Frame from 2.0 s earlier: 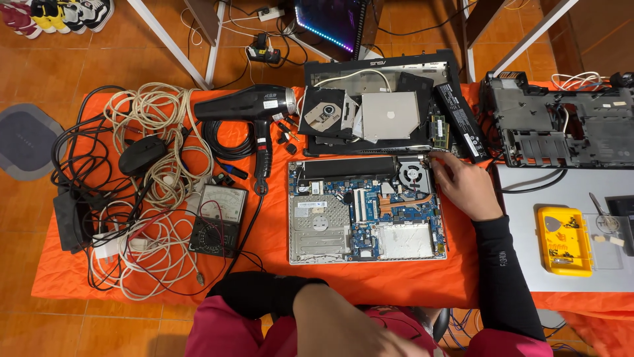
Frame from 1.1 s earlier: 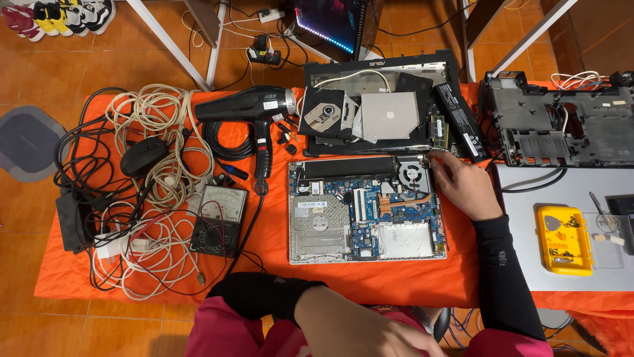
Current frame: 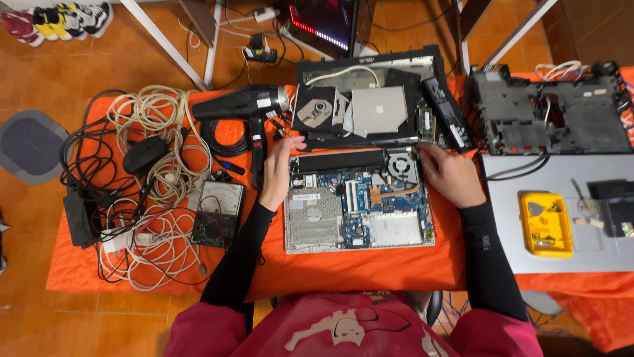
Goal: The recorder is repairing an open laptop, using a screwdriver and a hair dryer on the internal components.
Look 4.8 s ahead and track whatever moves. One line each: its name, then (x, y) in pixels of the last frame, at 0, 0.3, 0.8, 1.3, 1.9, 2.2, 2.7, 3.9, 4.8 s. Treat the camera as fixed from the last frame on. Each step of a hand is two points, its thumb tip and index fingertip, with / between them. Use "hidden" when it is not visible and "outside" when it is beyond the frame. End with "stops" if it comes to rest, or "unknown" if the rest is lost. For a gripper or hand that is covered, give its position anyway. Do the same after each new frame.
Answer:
black hair dryer: (250, 104) (250, 104) (250, 104) (250, 104) (250, 104) (248, 96) (271, 115) (514, 263) (493, 241)
left hand: (284, 143)/(301, 141) (282, 148)/(302, 147) (276, 147)/(298, 144) (280, 144)/(299, 138) (279, 132)/(250, 120) (269, 126)/(249, 128) (297, 158)/(285, 159) (305, 207)/(292, 184) (313, 202)/(295, 178)
right hand: (424, 157)/(422, 147) (428, 157)/(426, 148) (426, 153)/(424, 145) (425, 156)/(423, 149) (429, 146)/(428, 141) (422, 150)/(420, 141) (454, 173)/(447, 153) (475, 267)/(472, 266) (455, 249)/(456, 254)

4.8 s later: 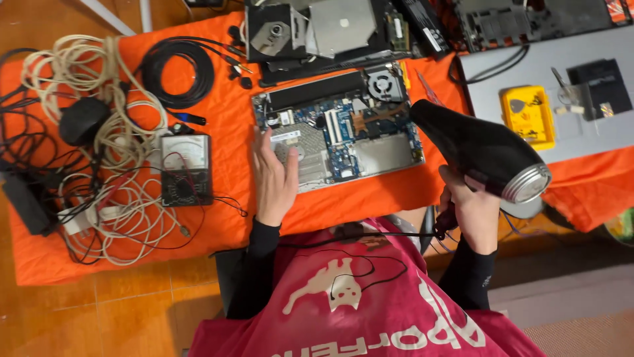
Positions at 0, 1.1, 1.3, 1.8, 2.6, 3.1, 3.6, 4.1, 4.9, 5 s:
black hair dryer: (482, 154) (459, 138) (471, 129) (457, 122) (435, 120) (398, 135) (364, 147) (362, 151) (358, 159) (358, 158)
right hand: (444, 173)/(445, 178) (437, 153)/(441, 162) (439, 149)/(443, 162) (435, 142)/(439, 153) (425, 142)/(430, 151) (394, 154)/(397, 162) (362, 162)/(367, 168) (361, 162)/(365, 172) (358, 169)/(363, 175) (358, 169)/(363, 175)

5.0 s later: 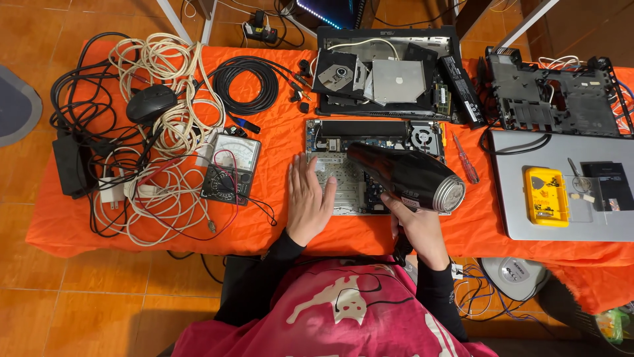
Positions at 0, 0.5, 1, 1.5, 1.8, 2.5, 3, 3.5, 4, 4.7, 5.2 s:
black hair dryer: (409, 176) (409, 175) (404, 175) (405, 174) (404, 174) (405, 174) (403, 174) (402, 174) (399, 170) (402, 171) (399, 166)
left hand: (333, 180)/(312, 156) (357, 202)/(309, 155) (357, 215)/(314, 155) (356, 213)/(320, 168) stops
right hand: (385, 198)/(388, 205) (385, 198)/(387, 203) (382, 198)/(384, 202) (383, 199)/(383, 201) (383, 199)/(382, 203) (383, 199)/(383, 202) (382, 199)/(384, 202) (381, 198)/(383, 203) (379, 196)/(379, 206) (382, 198)/(383, 206) (376, 193)/(377, 198)

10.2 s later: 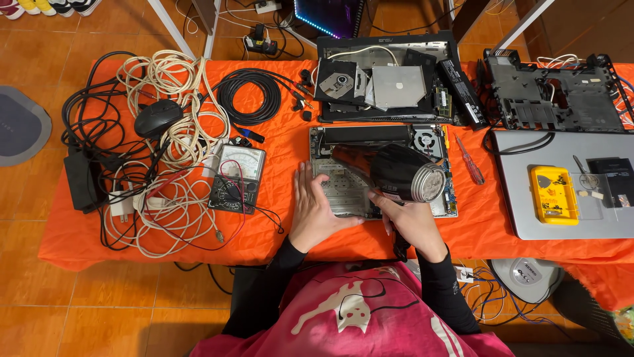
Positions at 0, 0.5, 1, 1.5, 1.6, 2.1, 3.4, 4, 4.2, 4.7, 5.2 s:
black hair dryer: (390, 170) (382, 165) (385, 161) (383, 159) (381, 159) (381, 157) (387, 152) (387, 153) (387, 153) (388, 149) (368, 139)
right hand: (375, 196)/(373, 203) (366, 192)/(370, 195) (368, 187)/(370, 194) (366, 186)/(369, 191) (365, 186)/(367, 190) (364, 185)/(368, 187) (368, 179)/(371, 183) (367, 180)/(370, 184) (366, 179)/(370, 183) (367, 178)/(370, 183) (353, 168)/(355, 170)

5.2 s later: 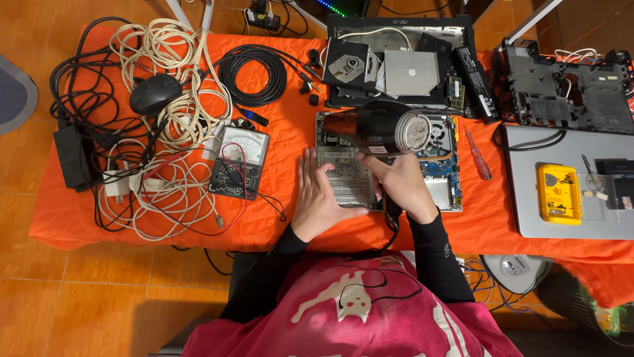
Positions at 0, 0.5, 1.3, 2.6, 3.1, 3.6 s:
black hair dryer: (378, 127) (403, 147) (459, 173) (457, 178) stops
right hand: (360, 157)/(362, 159) (383, 175)/(386, 182) (429, 196)/(433, 202) (428, 200)/(429, 204) (428, 199)/(428, 200) (426, 199)/(425, 200)

